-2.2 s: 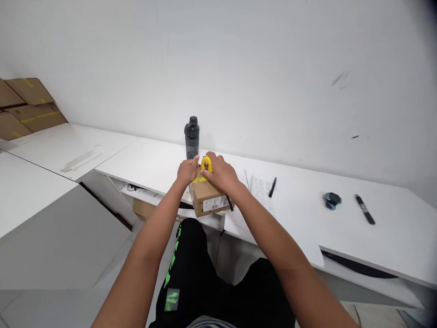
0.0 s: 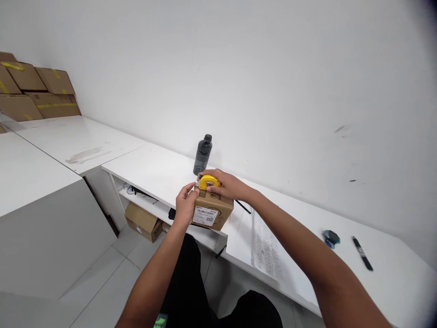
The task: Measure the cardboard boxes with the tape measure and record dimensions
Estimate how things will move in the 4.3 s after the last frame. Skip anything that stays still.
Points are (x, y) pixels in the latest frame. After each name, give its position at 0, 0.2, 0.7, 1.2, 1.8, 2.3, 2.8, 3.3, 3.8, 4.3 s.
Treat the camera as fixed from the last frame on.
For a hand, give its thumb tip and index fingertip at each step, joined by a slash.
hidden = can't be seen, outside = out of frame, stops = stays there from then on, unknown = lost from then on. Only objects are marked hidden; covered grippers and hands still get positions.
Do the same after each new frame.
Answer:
small cardboard box with yellow tape and white label: (212, 209) (212, 203) (212, 201) (210, 208) (220, 174) stops
yellow tape measure: (209, 183) (230, 187) (244, 190) (203, 179) (268, 234) (274, 201) (265, 195) stops
thin black pen: (275, 213) (275, 213) (275, 213) (275, 213) (275, 213) (275, 213) (282, 203) (308, 217) (302, 214) (303, 215)
left hand: (199, 188)/(195, 184) (199, 188)/(197, 184) (198, 187)/(196, 181) (196, 186)/(194, 179) (230, 177)/(221, 166) (277, 199)/(268, 191) (270, 192)/(264, 184) stops
right hand: (209, 188)/(201, 174) (229, 193)/(222, 179) (244, 196)/(237, 181) (202, 185)/(197, 169) (263, 237)/(267, 225) (291, 207)/(286, 198) (296, 204)/(293, 198) (297, 203)/(285, 209) (284, 205)/(282, 213) (284, 206)/(282, 214)

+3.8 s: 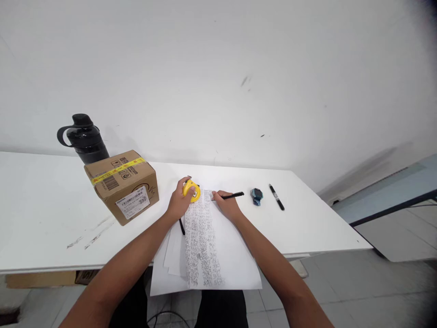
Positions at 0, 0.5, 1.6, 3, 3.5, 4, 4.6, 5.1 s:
thin black pen: (230, 196) (231, 196) (232, 195) (232, 194) (226, 201) (211, 194) (210, 190) (203, 193)
left hand: (194, 187)/(190, 179) (194, 188)/(191, 180) (194, 188)/(192, 178) (194, 188)/(189, 175) (194, 188)/(189, 175) (195, 188)/(190, 176) (194, 189)/(191, 175) (189, 185)/(183, 172)
right hand: (214, 193)/(214, 201) (214, 194)/(214, 202) (216, 193)/(216, 202) (216, 193)/(218, 203) (220, 191)/(219, 188) (221, 191)/(220, 189) (213, 193)/(211, 190) (210, 199)/(205, 190)

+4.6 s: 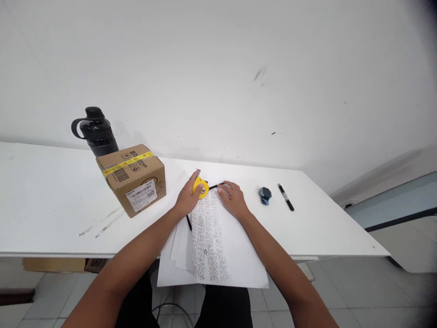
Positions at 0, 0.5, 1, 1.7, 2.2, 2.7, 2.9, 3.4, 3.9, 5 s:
small cardboard box with yellow tape and white label: (132, 179) (132, 179) (132, 179) (132, 179) (132, 179) (133, 179) (133, 177) (148, 198) (153, 205) (149, 200)
yellow tape measure: (201, 188) (196, 184) (195, 184) (183, 303) (191, 326) (224, 321) outside (157, 254) (121, 172) (165, 208)
thin black pen: (216, 186) (209, 190) (213, 196) stops
left hand: (201, 184)/(198, 170) (196, 179)/(190, 167) (195, 179)/(189, 167) (183, 317)/outside outside (125, 169)/(114, 162) (113, 173)/(115, 164) (110, 184)/(123, 169) (108, 186)/(117, 168) (110, 187)/(121, 173)
right hand: (219, 189)/(217, 187) (216, 195)/(211, 186) (217, 197)/(210, 194) (233, 298)/(181, 240) (217, 312)/(193, 289) (253, 310)/(220, 283) outside/(229, 273) (148, 265)/(155, 231) (114, 173)/(111, 156) (160, 218)/(155, 195)

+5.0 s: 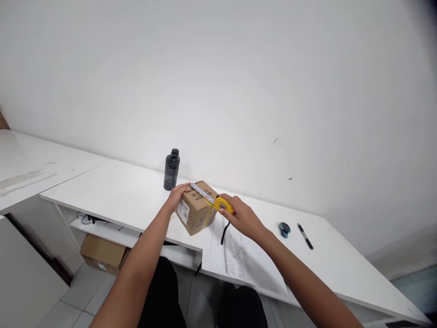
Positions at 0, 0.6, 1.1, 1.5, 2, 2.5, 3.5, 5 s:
small cardboard box with yellow tape and white label: (196, 208) (195, 212) (191, 214) (187, 216) (186, 217) (188, 211) (178, 210) (177, 221)
yellow tape measure: (224, 205) (200, 186) (192, 176) (191, 180) (188, 184) (208, 211) (200, 176) (191, 206)
right hand: (222, 209)/(218, 197) (198, 190)/(199, 179) (191, 176)/(198, 166) (189, 181)/(191, 170) (185, 190)/(183, 179) (203, 216)/(202, 204) (196, 180)/(202, 168) (191, 210)/(183, 198)

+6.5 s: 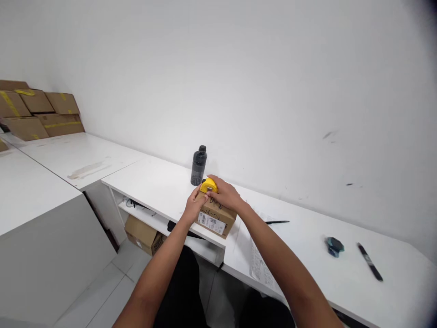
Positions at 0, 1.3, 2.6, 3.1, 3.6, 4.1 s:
small cardboard box with yellow tape and white label: (216, 217) (214, 188) stops
yellow tape measure: (208, 187) (259, 213) stops
thin black pen: (277, 221) (276, 213) (303, 222) (304, 223) stops
left hand: (207, 195)/(202, 184) (264, 208)/(260, 200) (262, 205)/(256, 202) (262, 205)/(254, 202) (264, 205)/(262, 200) (263, 204)/(262, 201)
right hand: (210, 192)/(207, 177) (290, 219)/(284, 213) (287, 214)/(285, 223) (289, 214)/(287, 223) (290, 215)/(288, 224) (292, 215)/(290, 224)

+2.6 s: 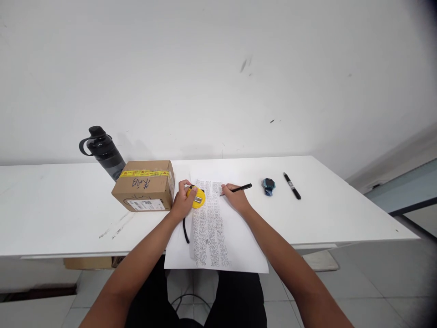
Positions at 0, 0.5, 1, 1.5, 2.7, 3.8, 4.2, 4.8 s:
yellow tape measure: (197, 198) (197, 197) (198, 197) (198, 198) (198, 198) (196, 196) (195, 202) (113, 207)
thin black pen: (237, 189) (238, 189) (239, 189) (240, 188) (239, 191) (218, 183) (213, 185) (164, 283)
left hand: (195, 188)/(191, 187) (196, 189)/(189, 187) (196, 188)/(197, 181) (196, 188)/(197, 182) (196, 188)/(198, 182) (195, 188)/(188, 184) (198, 203)/(194, 194) (83, 209)/(98, 191)
right hand: (223, 186)/(224, 195) (224, 184)/(225, 194) (225, 185)/(226, 195) (227, 184)/(228, 194) (226, 185)/(230, 196) (224, 187)/(223, 185) (222, 188)/(221, 189) (98, 209)/(118, 192)

